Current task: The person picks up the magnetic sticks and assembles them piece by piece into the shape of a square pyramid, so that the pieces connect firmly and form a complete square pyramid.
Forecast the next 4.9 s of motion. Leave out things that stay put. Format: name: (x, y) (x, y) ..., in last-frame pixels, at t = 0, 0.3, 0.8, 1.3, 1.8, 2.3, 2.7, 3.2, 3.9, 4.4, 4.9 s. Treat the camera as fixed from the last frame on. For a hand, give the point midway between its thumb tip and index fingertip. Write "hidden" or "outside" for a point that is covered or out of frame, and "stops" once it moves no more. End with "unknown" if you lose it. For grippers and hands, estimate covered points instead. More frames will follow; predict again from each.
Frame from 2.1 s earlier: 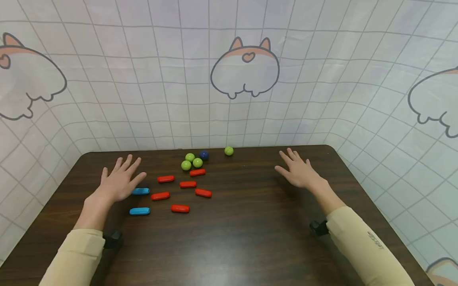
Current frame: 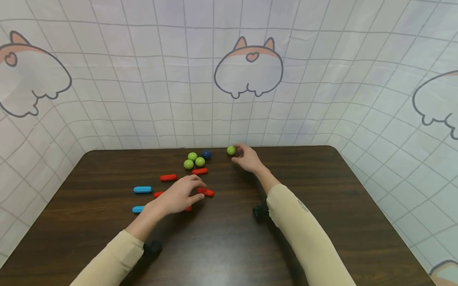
green magnetic ball: (231, 150) (231, 150) (234, 157) (235, 163) (237, 171) (240, 179) (239, 182) (239, 184) (237, 186) (235, 188) (232, 189)
red magnetic stick: (205, 191) (205, 191) (206, 193) (207, 192) (208, 192) (208, 194) (208, 195) (208, 195) (211, 194) (215, 192) (220, 192)
left hand: (206, 190) (208, 192) (208, 193) (209, 193) (209, 193) (209, 193) (208, 193) (209, 194) (212, 192) (215, 190) (219, 190)
right hand: (232, 152) (231, 152) (233, 155) (233, 161) (234, 169) (238, 177) (236, 180) (237, 183) (235, 184) (232, 187) (229, 189)

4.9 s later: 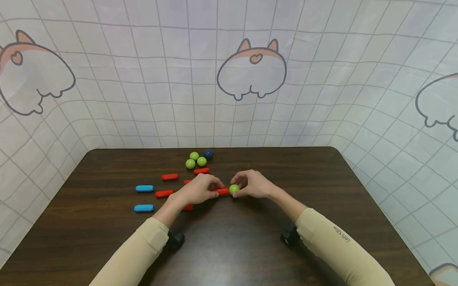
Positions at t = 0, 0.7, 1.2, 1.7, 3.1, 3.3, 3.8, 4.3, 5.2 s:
left hand: (221, 190) (219, 188) (206, 175) (194, 164) (191, 162) (191, 163) (191, 165) (192, 166) (195, 170)

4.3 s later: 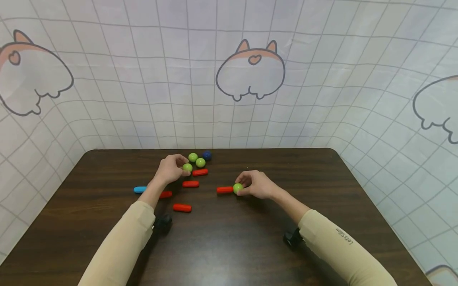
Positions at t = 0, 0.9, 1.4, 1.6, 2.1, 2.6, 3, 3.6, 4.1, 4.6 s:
green magnetic ball: (188, 168) (190, 171) (195, 176) (199, 180) (203, 186) (206, 191) (207, 191) (209, 191) (214, 189) (217, 189)
left hand: (190, 166) (193, 170) (198, 175) (201, 179) (206, 185) (209, 190) (210, 191) (210, 191) (204, 192) (194, 200)

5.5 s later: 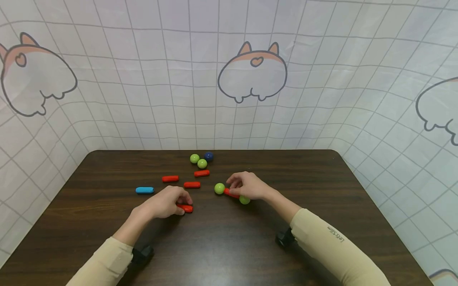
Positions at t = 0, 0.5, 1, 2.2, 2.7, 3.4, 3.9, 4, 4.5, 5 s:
green magnetic ball: (245, 199) (244, 207) (242, 211) (242, 214) (241, 214) (244, 218) stops
red magnetic stick: (232, 194) (236, 196) (237, 198) (238, 201) (238, 201) (240, 205) stops
green magnetic ball: (220, 189) (229, 186) (232, 187) (235, 188) (235, 189) (238, 192) stops
red magnetic stick: (185, 208) (187, 206) (196, 203) (218, 193) (223, 190) (225, 193) stops
left hand: (189, 207) (192, 205) (200, 201) (222, 191) (226, 188) (228, 191) (229, 191) (229, 191) (220, 185) (206, 179)
right hand: (228, 186) (231, 186) (231, 188) (234, 190) stops

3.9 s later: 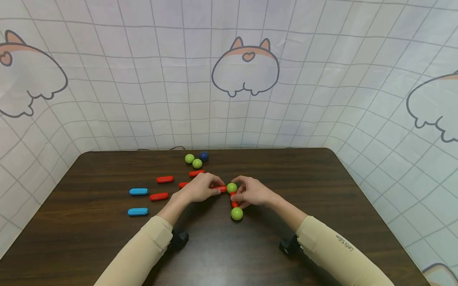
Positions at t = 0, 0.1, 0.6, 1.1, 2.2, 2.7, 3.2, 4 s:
left hand: (223, 188) (223, 187) (214, 182) (200, 176) (191, 171) (199, 163) stops

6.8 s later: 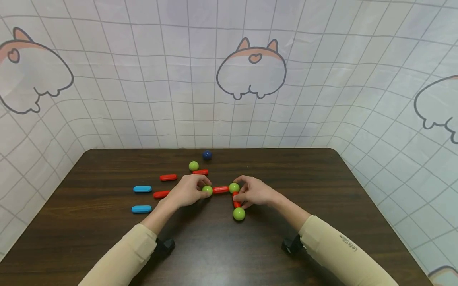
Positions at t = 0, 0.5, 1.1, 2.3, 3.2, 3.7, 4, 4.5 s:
green magnetic ball: (239, 214) (239, 214) (236, 217) (221, 216) (211, 212) stops
red magnetic stick: (236, 201) (237, 202) (239, 203) (232, 207) (226, 209) stops
green magnetic ball: (234, 188) (235, 188) (241, 190) (242, 198) (239, 205) stops
red magnetic stick: (221, 190) (223, 190) (228, 188) (232, 189) (235, 193) stops
green magnetic ball: (207, 191) (208, 191) (215, 186) (223, 181) (231, 182) stops
red magnetic stick: (191, 184) (191, 184) (191, 184) (192, 184) (202, 184) (209, 183) (213, 184) (219, 184)
left hand: (211, 188) (197, 186) (188, 181) (194, 182) (204, 182) (212, 181) (216, 182) (219, 182)
right hand: (232, 189) (231, 185) (238, 188) (229, 181) stops

